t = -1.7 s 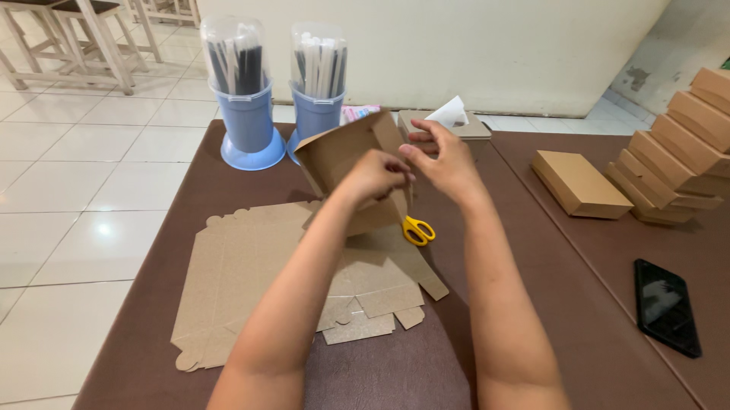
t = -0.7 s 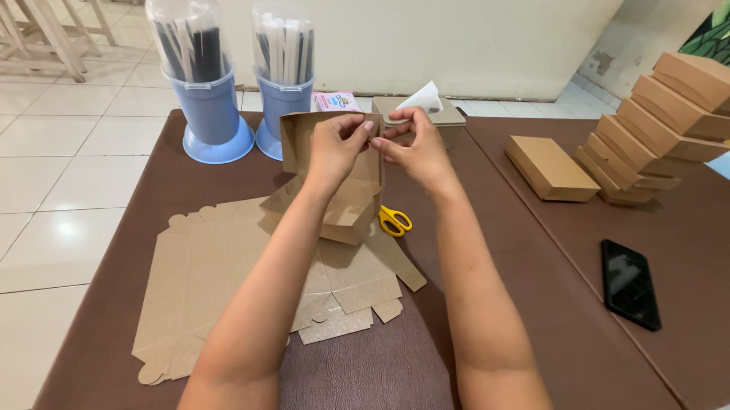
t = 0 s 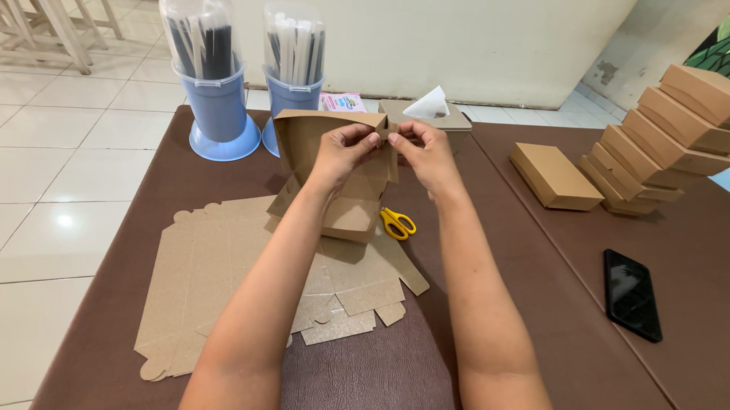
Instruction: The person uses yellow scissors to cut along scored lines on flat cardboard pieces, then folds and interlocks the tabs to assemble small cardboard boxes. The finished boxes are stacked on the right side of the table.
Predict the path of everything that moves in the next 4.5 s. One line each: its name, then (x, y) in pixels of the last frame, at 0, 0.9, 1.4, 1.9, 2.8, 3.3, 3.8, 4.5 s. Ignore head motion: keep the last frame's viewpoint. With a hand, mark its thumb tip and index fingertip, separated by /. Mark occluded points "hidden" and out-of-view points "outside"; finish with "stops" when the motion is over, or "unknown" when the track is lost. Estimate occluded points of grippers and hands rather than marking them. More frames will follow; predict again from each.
brown cardboard box with hinged lid: (340, 180) (338, 174) (318, 168) (342, 163) (359, 145) (397, 122) (383, 156) (370, 172)
left hand: (375, 136)/(378, 132) (373, 132)/(377, 131) (370, 128)/(370, 125) (364, 115)/(355, 114) (327, 120)/(322, 133) (376, 133)/(357, 122) (362, 147)/(361, 150) (346, 145)/(346, 151)
right hand: (392, 136)/(391, 134) (383, 135)/(387, 132) (379, 136)/(379, 133) (375, 159)/(381, 139) (411, 131)/(405, 135) (379, 150)/(380, 110) (388, 153)/(381, 140) (386, 149)/(381, 150)

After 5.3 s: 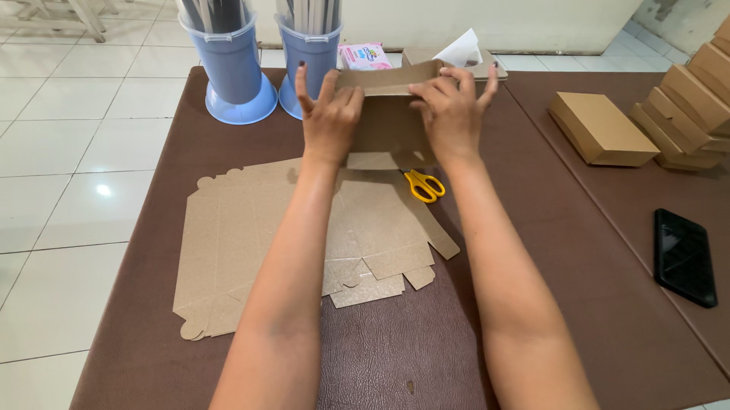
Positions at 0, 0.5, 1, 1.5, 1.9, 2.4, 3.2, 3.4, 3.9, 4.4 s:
brown cardboard box with hinged lid: (388, 116) (391, 134) (385, 132) (402, 117) (420, 82) (418, 69) (395, 85) (391, 79) (396, 80) (410, 100)
left hand: (351, 93)/(353, 100) (346, 93)/(350, 99) (337, 92)/(343, 88) (351, 87)/(356, 89) (369, 96)/(318, 57) (390, 99)/(352, 63) (397, 114)/(397, 77) (387, 121)/(385, 80) (384, 115)/(350, 52) (375, 124)/(356, 79)
right hand: (416, 103)/(416, 93) (429, 95)/(427, 101) (433, 100)/(424, 98) (477, 72)/(440, 81) (502, 68)/(487, 69) (445, 75)/(505, 14) (410, 113)/(408, 75) (407, 118)/(403, 80) (416, 109)/(429, 74) (455, 124)/(456, 75)

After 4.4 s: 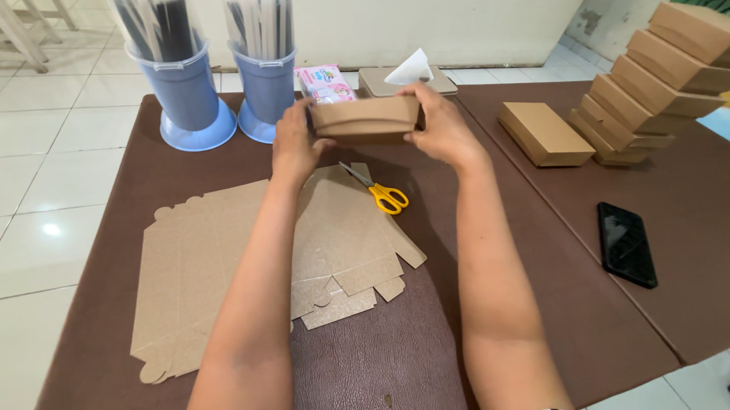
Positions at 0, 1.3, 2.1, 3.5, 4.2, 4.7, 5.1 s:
brown cardboard box with hinged lid: (364, 118) (565, 104) stops
yellow scissors: (380, 192) (380, 192) (380, 192) (380, 192) (382, 192) (379, 186) (395, 178)
left hand: (331, 143)/(309, 101) (328, 161)/(315, 160) (328, 163)/(315, 163) (331, 162)/(315, 167) (323, 159)/(310, 161) (325, 160)/(311, 154) (325, 147)/(313, 157)
right hand: (407, 140)/(403, 94) (551, 149)/(569, 117) (536, 147)/(542, 149) (513, 105)/(515, 104) (332, 166)/(350, 172) (349, 163)/(361, 161) (372, 157)/(383, 155)

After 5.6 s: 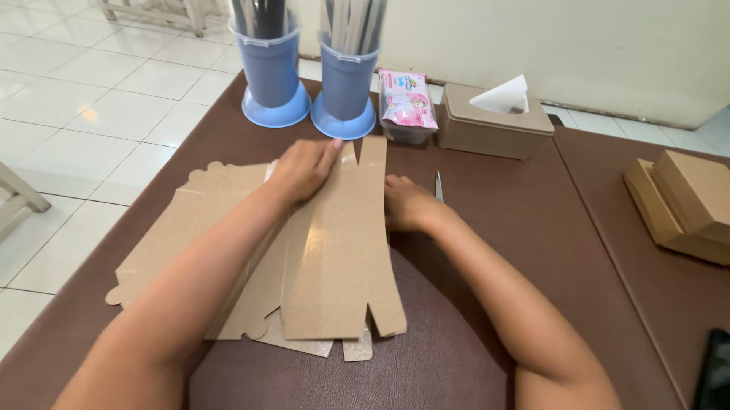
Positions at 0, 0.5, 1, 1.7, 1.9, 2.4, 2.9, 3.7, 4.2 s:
yellow scissors: (439, 189) (439, 189) (435, 211) (436, 216) (437, 219) (437, 218) (444, 222) (414, 255) (420, 264)
flat die-cut cardboard sheet: (299, 245) (285, 262) (310, 254) (310, 254) (310, 254) (310, 254) (310, 254) (316, 259) (308, 254)
flat die-cut cardboard sheet: (306, 345) (389, 234) hidden hidden hidden hidden hidden hidden hidden
left hand: (338, 143)/(335, 158) (344, 176)/(333, 180) (382, 189)/(370, 179) (383, 191)/(373, 182) (379, 192)/(372, 182) (379, 193)/(374, 179) (384, 176)/(372, 172) (389, 218)/(376, 214) (375, 244)/(369, 217)
right hand: (375, 220)/(373, 186) (384, 208)/(380, 186) (421, 186)/(432, 168) (436, 174)/(448, 188) (445, 182)/(446, 186) (460, 221)/(431, 204) (451, 229)/(453, 208) (407, 259)/(414, 241) (412, 263)/(404, 234)

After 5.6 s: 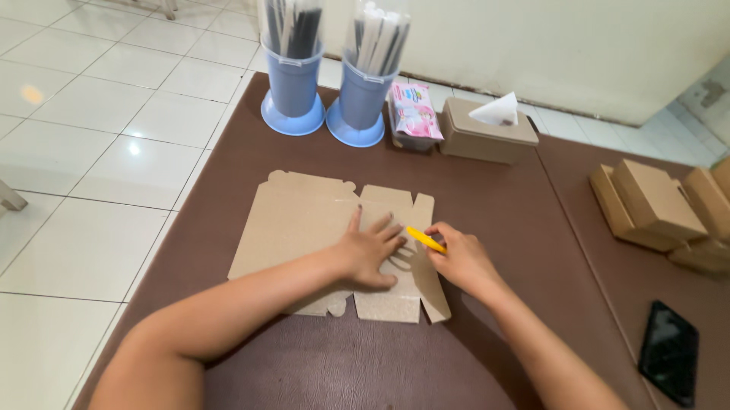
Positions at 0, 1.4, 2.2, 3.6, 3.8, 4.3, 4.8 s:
yellow scissors: (429, 240) (487, 198) (398, 195) stops
left hand: (392, 283)/(401, 236) (406, 270)/(402, 221) (401, 272)/(400, 218) (379, 206)/(381, 201) stops
right hand: (428, 249)/(429, 233) (481, 205)/(487, 194) (418, 201)/(419, 186) (420, 205)/(422, 198) (417, 200)/(419, 194) stops

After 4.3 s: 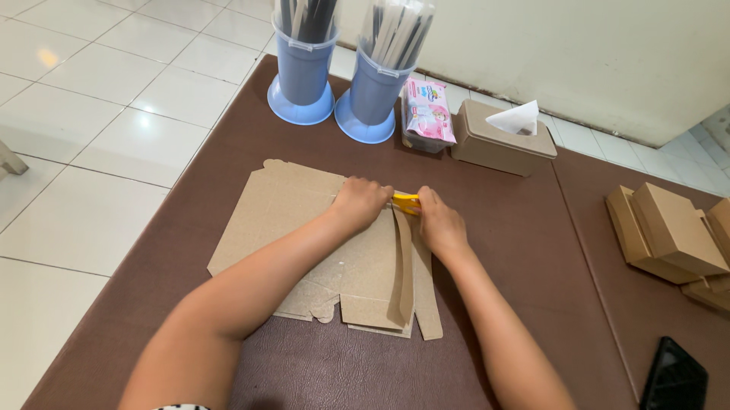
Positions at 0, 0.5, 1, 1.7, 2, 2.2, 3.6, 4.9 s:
left hand: (381, 204)/(382, 200) (380, 201)/(382, 198) (395, 204)/(381, 198) (394, 210)/(381, 207) (395, 208)/(383, 204) (394, 211)/(381, 208) (395, 206)/(382, 203) (394, 204)/(381, 201)

